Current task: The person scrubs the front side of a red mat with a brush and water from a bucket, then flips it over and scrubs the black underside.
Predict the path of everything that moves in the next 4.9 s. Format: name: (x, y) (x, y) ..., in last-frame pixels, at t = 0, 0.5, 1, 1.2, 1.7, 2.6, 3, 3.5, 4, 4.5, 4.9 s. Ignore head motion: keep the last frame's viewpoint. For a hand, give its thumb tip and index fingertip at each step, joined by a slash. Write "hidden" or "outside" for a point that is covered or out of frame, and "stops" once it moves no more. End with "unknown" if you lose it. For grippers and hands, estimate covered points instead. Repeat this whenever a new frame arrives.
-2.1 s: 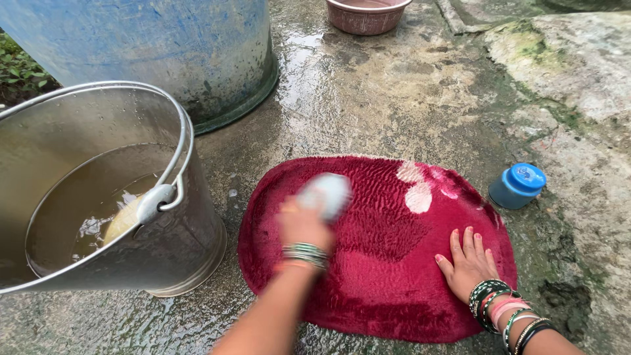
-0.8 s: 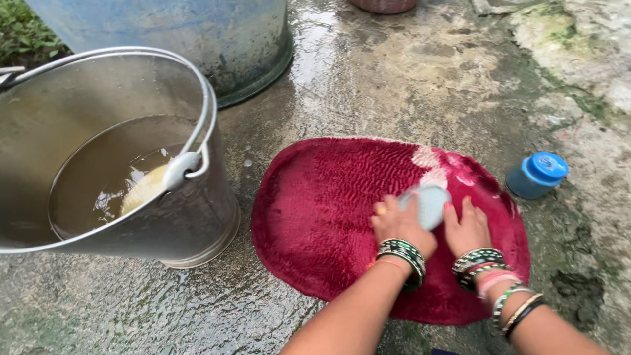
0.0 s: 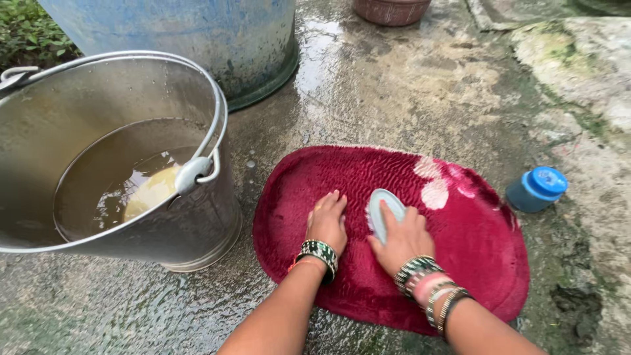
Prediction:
pale blue oval scrub brush: (388, 218) (396, 216) (506, 230) (399, 211) (508, 230) (462, 213) (428, 219) (365, 221) (494, 221) (467, 221) (399, 214)
left hand: (340, 217)/(344, 198) (339, 205)/(340, 192) (352, 218)/(345, 190) (347, 203)/(341, 189) (353, 221)/(341, 188) (340, 212)/(339, 189) (334, 212)/(338, 190) stops
right hand: (372, 242)/(385, 205) (371, 233)/(393, 201) (477, 236)/(500, 212) (387, 219)/(394, 208) (476, 240)/(497, 214) (439, 210)/(458, 195) (414, 231)/(422, 205) (349, 240)/(356, 207) (468, 214)/(493, 200) (446, 220)/(463, 201) (380, 218)/(395, 200)

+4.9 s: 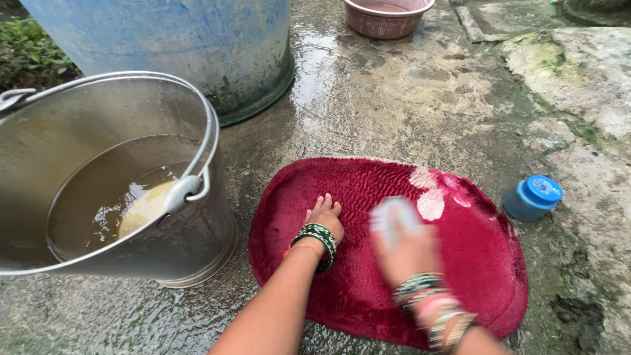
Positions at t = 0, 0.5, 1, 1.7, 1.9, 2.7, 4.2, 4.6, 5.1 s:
pale blue oval scrub brush: (396, 224) (506, 241) (387, 228) (387, 224) (488, 234) (504, 239) (484, 238) (372, 232) (498, 237)
left hand: (332, 219)/(338, 201) (332, 220)/(337, 201) (333, 219)/(338, 202) (337, 218)/(338, 198) (339, 222)/(337, 201) (356, 211)/(337, 200) (346, 200)/(334, 197) stops
right hand: (377, 229)/(392, 210) (477, 242)/(501, 223) (374, 244)/(387, 222) (374, 244)/(381, 212) (467, 246)/(487, 218) (475, 252)/(493, 221) (461, 252)/(479, 224) (358, 240)/(372, 214) (470, 239)/(495, 219)

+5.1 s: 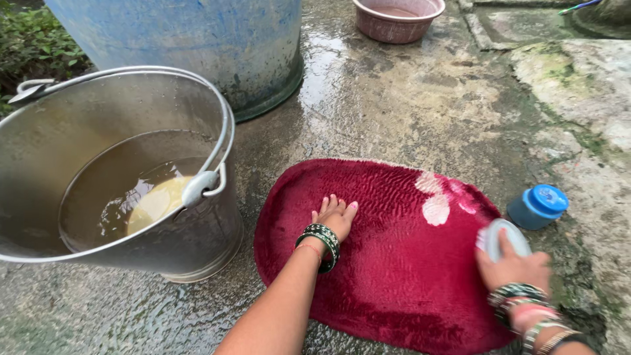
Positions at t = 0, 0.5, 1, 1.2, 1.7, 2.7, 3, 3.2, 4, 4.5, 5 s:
pale blue oval scrub brush: (506, 246) (409, 237) (387, 227) (401, 233) (406, 227) (392, 234) (516, 254) (417, 226) (390, 227) (508, 250) (419, 232)
right hand: (477, 247)/(503, 227) (400, 258)/(408, 226) (377, 239)/(391, 217) (389, 254)/(395, 222) (390, 229)/(402, 217) (381, 257)/(385, 222) (489, 258)/(513, 234) (400, 232)/(415, 216) (374, 240)/(388, 216) (481, 261)/(501, 233) (410, 254)/(421, 229)

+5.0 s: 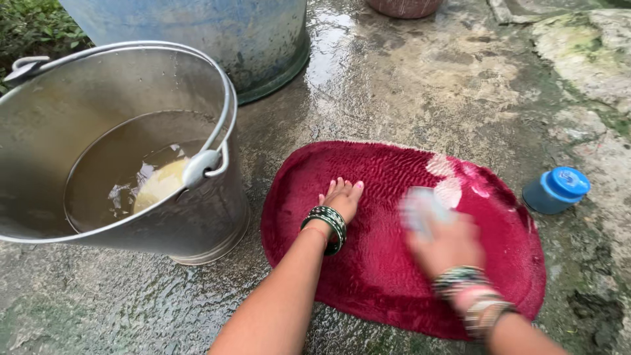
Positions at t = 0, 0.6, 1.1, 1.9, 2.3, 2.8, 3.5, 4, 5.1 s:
pale blue oval scrub brush: (427, 214) (383, 223) (464, 217) (438, 210) (450, 219) (360, 226) (413, 208) (500, 228) (398, 212)
left hand: (360, 184)/(347, 180) (360, 185)/(348, 181) (367, 181)/(350, 172) (392, 188)/(373, 168) (381, 184)/(359, 161) (381, 166)/(363, 141) (395, 169)/(378, 144) (399, 176)/(382, 151) (403, 173)/(385, 150)
right hand: (417, 237)/(428, 211) (368, 248)/(372, 212) (443, 228)/(460, 204) (421, 224)/(435, 201) (434, 242)/(446, 206) (352, 237)/(363, 212) (397, 218)/(404, 200) (478, 241)/(495, 208) (384, 228)/(393, 213)

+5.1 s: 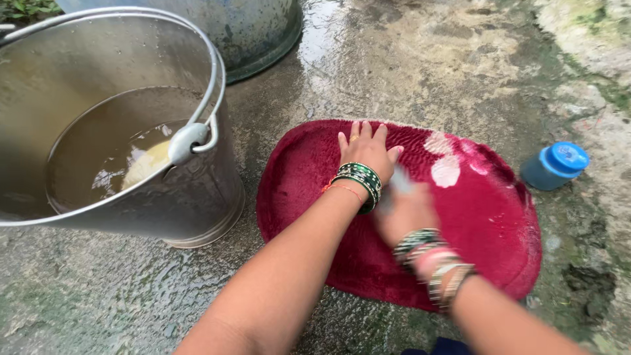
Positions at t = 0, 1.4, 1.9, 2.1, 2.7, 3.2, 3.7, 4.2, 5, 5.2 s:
pale blue oval scrub brush: (396, 187) (498, 197) (398, 190) (514, 206) (427, 190) (384, 196) (510, 207) (391, 193) (424, 188) (418, 182)
left hand: (402, 148)/(383, 124) (399, 148)/(380, 127) (392, 147)/(373, 128) (396, 149)/(377, 128) (383, 155)/(364, 131) (393, 156)/(375, 133) (394, 156)/(376, 133) (382, 153)/(363, 131) (444, 221)/(420, 176) (418, 207)/(418, 172)
right hand: (382, 203)/(392, 189) (471, 202)/(498, 176) (388, 217)/(404, 185) (486, 219)/(510, 187) (415, 215)/(425, 176) (370, 209)/(381, 192) (480, 216)/(506, 186) (382, 224)/(387, 187) (464, 208)/(467, 184) (453, 220)/(472, 193)

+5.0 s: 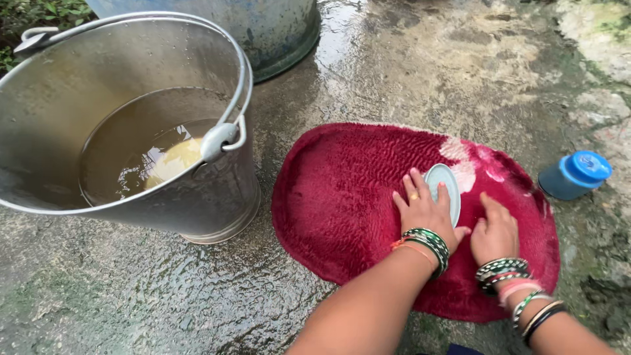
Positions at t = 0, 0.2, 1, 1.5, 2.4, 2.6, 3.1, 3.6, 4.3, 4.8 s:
pale blue oval scrub brush: (441, 194) (434, 188) (435, 188) (441, 188) (463, 211) (351, 160) (475, 218) (337, 150) (313, 149) (388, 173)
left hand: (460, 228)/(437, 182) (434, 213)/(435, 178) (445, 199)/(426, 192) (434, 216)/(406, 184) (451, 226)/(471, 206) (346, 182)/(351, 163) (462, 236)/(474, 209) (345, 161)/(314, 152) (321, 166)/(313, 138) (375, 193)/(361, 168)
right hand: (481, 215)/(485, 191) (469, 227)/(489, 201) (471, 255)/(509, 214) (474, 264)/(509, 211) stops

